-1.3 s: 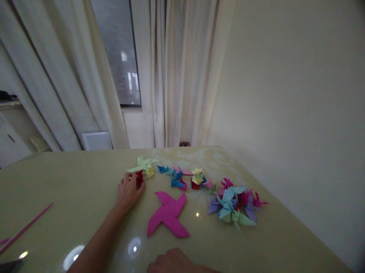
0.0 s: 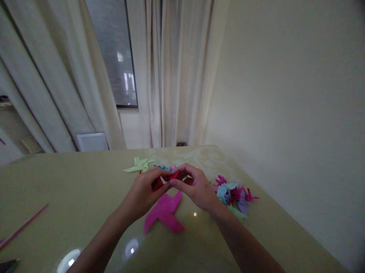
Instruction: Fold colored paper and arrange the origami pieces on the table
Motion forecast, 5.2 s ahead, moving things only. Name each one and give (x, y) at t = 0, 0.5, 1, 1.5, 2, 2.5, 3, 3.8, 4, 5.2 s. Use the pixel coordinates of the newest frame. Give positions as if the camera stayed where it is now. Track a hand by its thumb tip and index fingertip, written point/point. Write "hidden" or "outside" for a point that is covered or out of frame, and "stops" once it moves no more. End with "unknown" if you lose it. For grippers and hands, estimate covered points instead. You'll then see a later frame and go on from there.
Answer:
magenta paper pinwheel: (164, 212) (164, 212) (164, 212) (164, 219) (157, 216) (157, 216) (157, 216) (161, 216) (154, 213) (152, 210)
light green paper pinwheel: (139, 165) (139, 165) (139, 165) (139, 165) (139, 165) (139, 165) (139, 165) (139, 165) (139, 165) (149, 221)
pink folded paper: (180, 170) (180, 170) (180, 170) (180, 170) (180, 170) (182, 175) (188, 187) outside outside outside
small red origami piece: (173, 176) (192, 178) (210, 179) stops
left hand: (173, 182)/(173, 177) (166, 180)/(169, 164) (178, 195)/(174, 160) (172, 200)/(175, 197) (164, 188)/(167, 187) (162, 178)/(167, 174) (169, 195)/(173, 185) (158, 219)/(161, 197) (151, 207)/(151, 193) (144, 232)/(138, 237)
right hand: (171, 180)/(172, 177) (192, 167)/(193, 167) (175, 181)/(172, 177) (202, 166)/(200, 168) (185, 175)/(185, 174) unknown

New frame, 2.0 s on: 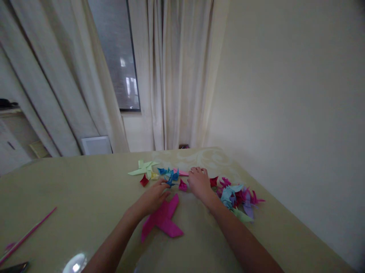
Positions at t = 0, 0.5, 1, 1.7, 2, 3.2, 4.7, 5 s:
light green paper pinwheel: (144, 168) (144, 168) (144, 168) (144, 168) (144, 168) (156, 223) (159, 225) (159, 225)
pink folded paper: (182, 173) (186, 178) (194, 190) outside outside outside hidden hidden
blue origami crane: (173, 177) (173, 177) (173, 177) (173, 177) (173, 177) (169, 180) (279, 239) (279, 239)
small red origami piece: (144, 181) (144, 181) (144, 181) (144, 181) (144, 181) (144, 181) (178, 193) (174, 203)
bunch of pastel origami cranes: (238, 199) (238, 199) (238, 199) (238, 199) (238, 199) (238, 199) (242, 220) (245, 226)
left hand: (168, 191)/(172, 190) (167, 180)/(171, 177) (174, 198)/(178, 188) (163, 223)/(165, 200) (156, 210)/(155, 196) (149, 236)/(144, 240) (182, 195)/(184, 190) (176, 208)/(181, 197)

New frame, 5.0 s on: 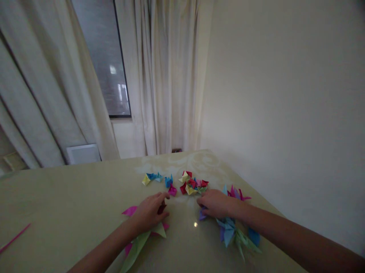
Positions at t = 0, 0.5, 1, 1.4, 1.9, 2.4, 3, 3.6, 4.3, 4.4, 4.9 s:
small red origami piece: (162, 207) (182, 198) (192, 171) hidden hidden hidden hidden hidden hidden hidden hidden
small yellow origami piece: (146, 180) (146, 180) (146, 180) (146, 180) (146, 180) (146, 180) (172, 188) (162, 187) stops
small magenta origami piece: (172, 190) (172, 188) (172, 186) (177, 239) (177, 239) (173, 272) (181, 178) hidden hidden hidden hidden
small light blue origami piece: (159, 177) (159, 177) (159, 177) (159, 177) (159, 177) (159, 177) (159, 177) (167, 184) (175, 190) (174, 190) (173, 193)
cluster of small origami pieces: (190, 184) (190, 184) (190, 184) (190, 184) (190, 184) (190, 184) (188, 185) (192, 180) (182, 181) (180, 182) (173, 185)
left hand: (165, 212)/(170, 201) (189, 203)/(186, 194) (168, 181)/(171, 182) (185, 196)/(191, 193) (161, 184)/(163, 179) (164, 187)/(168, 181) (175, 207)/(177, 183) (196, 204)/(202, 186) (179, 200)/(176, 171) (179, 200)/(176, 170) (167, 192)/(164, 169)
right hand: (205, 213)/(203, 208) (183, 197)/(183, 198) (188, 169)/(190, 175) (184, 186)/(186, 193) (217, 192)/(215, 183) (176, 260)/(176, 257) (198, 185)/(193, 177) unknown

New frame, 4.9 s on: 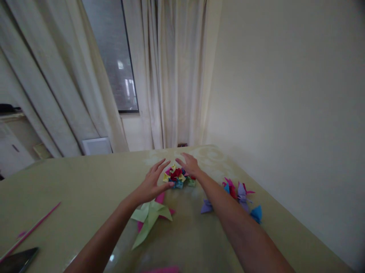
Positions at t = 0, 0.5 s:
magenta paper pinwheel: (157, 203) (146, 203)
light green paper pinwheel: (152, 215) (144, 210)
left hand: (174, 182)/(171, 162) outside
right hand: (174, 159)/(176, 157) (145, 224)/(137, 209)

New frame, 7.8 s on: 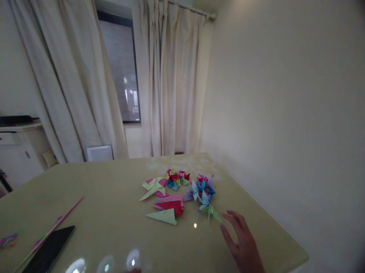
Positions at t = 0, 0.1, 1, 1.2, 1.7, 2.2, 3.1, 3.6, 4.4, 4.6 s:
magenta paper pinwheel: (159, 187) (159, 187) (154, 188) (152, 193) (163, 187) stops
light green paper pinwheel: (154, 187) (154, 187) (167, 195) (165, 200) (155, 222) stops
stack of folded colored papers: (169, 206) (169, 206) (182, 212) (186, 214) (187, 209) (174, 196) (158, 206) (161, 211) (153, 206) (144, 203)
light green folded paper plane: (164, 216) (164, 216) (177, 229) (183, 232) (188, 223) (189, 221) (192, 215) stops
cluster of small origami pieces: (177, 179) (177, 179) (163, 183) (154, 187) (157, 193) (141, 197) stops
bunch of pastel origami cranes: (201, 192) (201, 192) (185, 195) (192, 194) (198, 190) stops
right hand: (223, 226)/(221, 216) (211, 199)/(213, 190) (160, 180)/(159, 178) (160, 187)/(159, 177) (193, 216)/(190, 210) (177, 196)/(177, 191) (161, 199)/(158, 201) (162, 210)/(160, 207) (166, 205)/(166, 210) (171, 201)/(171, 207)

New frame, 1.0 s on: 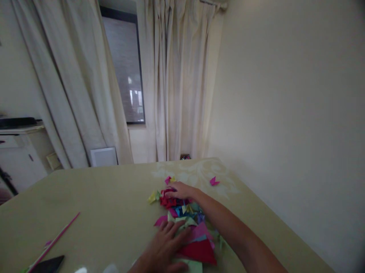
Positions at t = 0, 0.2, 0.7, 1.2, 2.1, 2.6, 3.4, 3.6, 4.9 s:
magenta paper pinwheel: (163, 222) (161, 234) (186, 259) stops
light green paper pinwheel: (179, 222) (175, 229) (164, 266) stops
stack of folded colored papers: (197, 244) (202, 246) (202, 237) (187, 223) (167, 237) (171, 246) (160, 235) (148, 229) (141, 223)
light green folded paper plane: (191, 266) (198, 270) (203, 254) (206, 254) (212, 253) stops
cluster of small origami pieces: (171, 200) (162, 209) (165, 212) (146, 221) stops
bunch of pastel origami cranes: (198, 215) (208, 217) (215, 211) stops
left hand: (184, 270)/(189, 227) (191, 257)/(197, 230) (171, 211)/(172, 197) (179, 225)/(180, 214) (161, 231)/(162, 225) (172, 248)/(170, 238) (161, 240)/(158, 239) (150, 234)/(143, 225) (135, 233)/(132, 220)
right hand: (167, 194)/(166, 190) (168, 206)/(166, 191) (208, 243)/(204, 235) (190, 222)/(189, 213) (170, 227)/(166, 227) (172, 241)/(169, 235) (177, 235)/(177, 241) (184, 229)/(183, 236) (176, 233)/(178, 223)

